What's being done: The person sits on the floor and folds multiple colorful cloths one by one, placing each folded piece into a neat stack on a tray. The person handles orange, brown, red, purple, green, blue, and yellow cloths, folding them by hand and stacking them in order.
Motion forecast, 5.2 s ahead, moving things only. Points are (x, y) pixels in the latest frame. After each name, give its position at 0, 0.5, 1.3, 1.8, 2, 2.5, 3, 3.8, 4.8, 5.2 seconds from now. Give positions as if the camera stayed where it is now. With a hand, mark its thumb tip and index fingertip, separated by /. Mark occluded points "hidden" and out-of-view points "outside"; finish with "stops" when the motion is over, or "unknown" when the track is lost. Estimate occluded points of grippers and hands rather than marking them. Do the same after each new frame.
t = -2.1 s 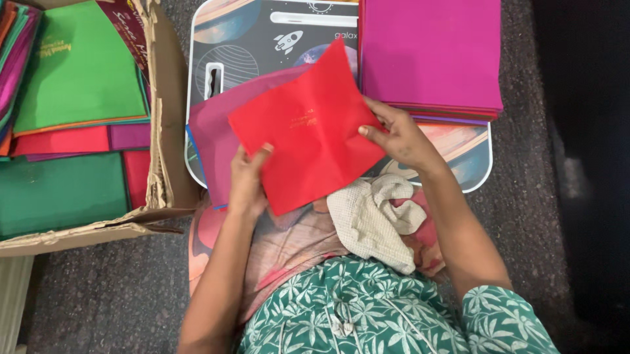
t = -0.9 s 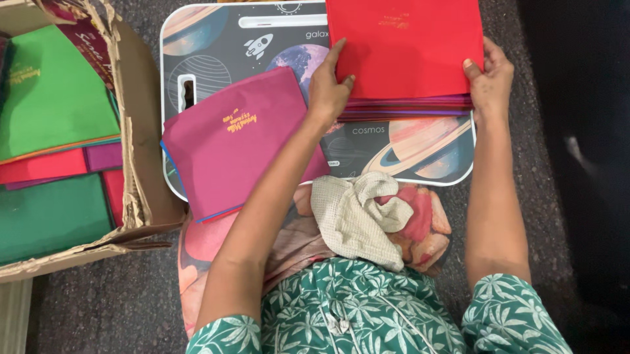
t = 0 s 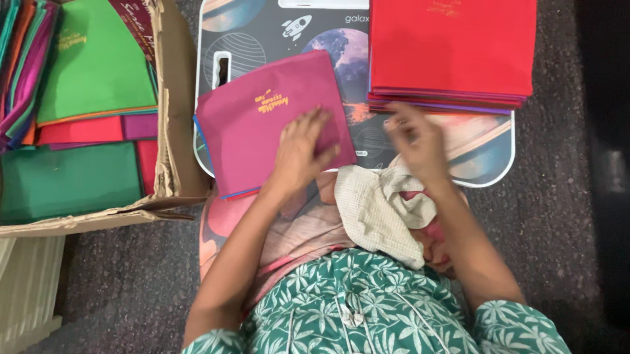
maroon folded cloth: (271, 122) (271, 118) (344, 41) (462, 24) (460, 31) (461, 34) (450, 29) (440, 28) stops
left hand: (335, 145)/(327, 112) (314, 164)/(313, 141) (265, 124)/(251, 97) (319, 116)/(317, 100) (347, 94)/(344, 73) (383, 90)/(381, 61) (380, 93)/(378, 61) (375, 97)/(375, 63) (369, 101)/(372, 66) (347, 146)/(344, 106)
right hand: (394, 122)/(395, 105) (350, 131)/(350, 115) (414, 27)/outside (521, 47)/(525, 19) (522, 40)/(525, 16) (522, 46)/(542, 12) (512, 37)/outside outside outside outside

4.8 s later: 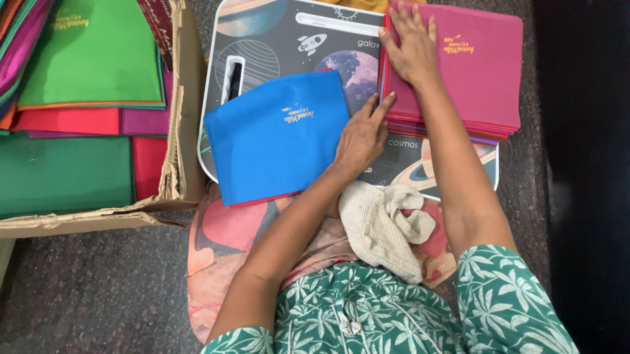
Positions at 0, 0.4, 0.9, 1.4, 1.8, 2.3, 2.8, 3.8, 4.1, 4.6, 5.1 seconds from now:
blue folded cloth: (279, 136) (279, 136) (281, 133) (277, 132) (299, 90) (325, 141) (483, 64) (456, 62) stops
red folded cloth: (258, 202) (258, 202) (258, 202) (258, 202) (258, 202) (258, 202) (258, 202) (258, 202) (258, 202) (293, 132) (326, 80)
left hand: (382, 125)/(389, 93) (360, 166)/(361, 128) (335, 176)/(331, 158) (327, 178)/(334, 154) (258, 137)/(214, 112) (269, 134)/(254, 99) (406, 22)/(414, 1) (387, 121)/(387, 90) (350, 177)/(341, 141) (342, 174)/(345, 158) (286, 131)/(244, 104)
right hand: (382, 26)/(392, 8) (389, 27)/(401, 5) (372, 123)/(369, 110) (325, 126)/(319, 106) (346, 113)/(339, 94) (371, 144)/(362, 121) (537, 60)/(558, 35) (524, 96)/(556, 72) (410, 122)/(412, 109) (362, 119)/(350, 123) (371, 93)/(365, 72)

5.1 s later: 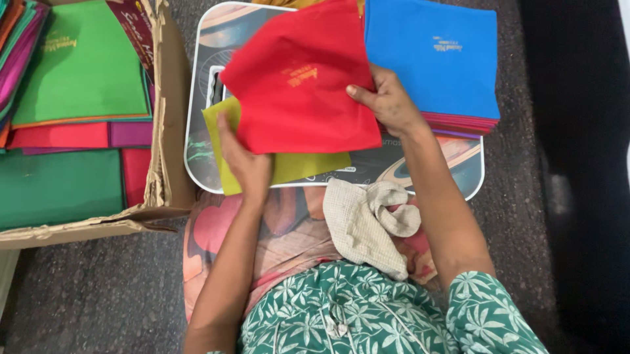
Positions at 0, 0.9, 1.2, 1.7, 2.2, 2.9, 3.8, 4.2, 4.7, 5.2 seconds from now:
red folded cloth: (303, 84) (430, 57) (432, 56) (436, 57) (434, 56) stops
yellow-green folded cloth: (281, 164) (281, 164) (281, 164) (281, 164) (281, 164) (281, 164) (280, 116) (266, 122) (298, 167) (313, 167)
left hand: (269, 135)/(226, 111) (379, 67)/(365, 28) (378, 75)/(362, 38) (381, 67)/(380, 35) (394, 15)/outside (381, 38)/(378, 12) (307, 139)/(295, 113) (339, 181)/(338, 172) (234, 114)/(267, 107) (254, 136)/(250, 110)
right hand: (347, 93)/(340, 73) (484, 54)/(495, 32) (486, 62)/(495, 43) (491, 65)/(505, 47) (485, 69)/(500, 49) (486, 68)/(497, 49) (327, 134)/(341, 115) (316, 117)/(318, 97) (359, 161)/(348, 139) (361, 153)/(360, 147)

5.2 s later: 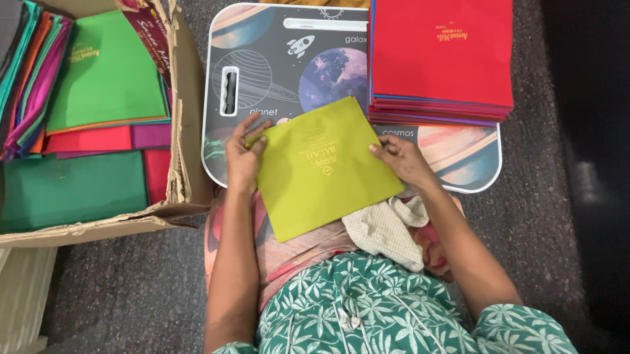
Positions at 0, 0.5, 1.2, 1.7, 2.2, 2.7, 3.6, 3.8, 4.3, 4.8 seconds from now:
yellow-green folded cloth: (323, 167) (318, 165) (307, 173) (363, 119) (475, 33) (481, 19) (379, 56) stops
left hand: (264, 138)/(259, 112) (274, 143)/(266, 125) (244, 146)/(241, 137) (282, 95)/(283, 79) (398, 24)/outside (391, 28)/outside (372, 86)/(369, 75) (344, 94)/(335, 72) (23, 70)/outside (8, 108)/outside
right hand: (372, 150)/(371, 144) (367, 155)/(370, 150) (361, 154)/(361, 145) (415, 123)/(407, 118) (509, 43)/(505, 37) (507, 45)/(507, 38) (477, 55)/(493, 44) (414, 71)/(427, 48) (328, 113)/(331, 90) (331, 118)/(331, 102)

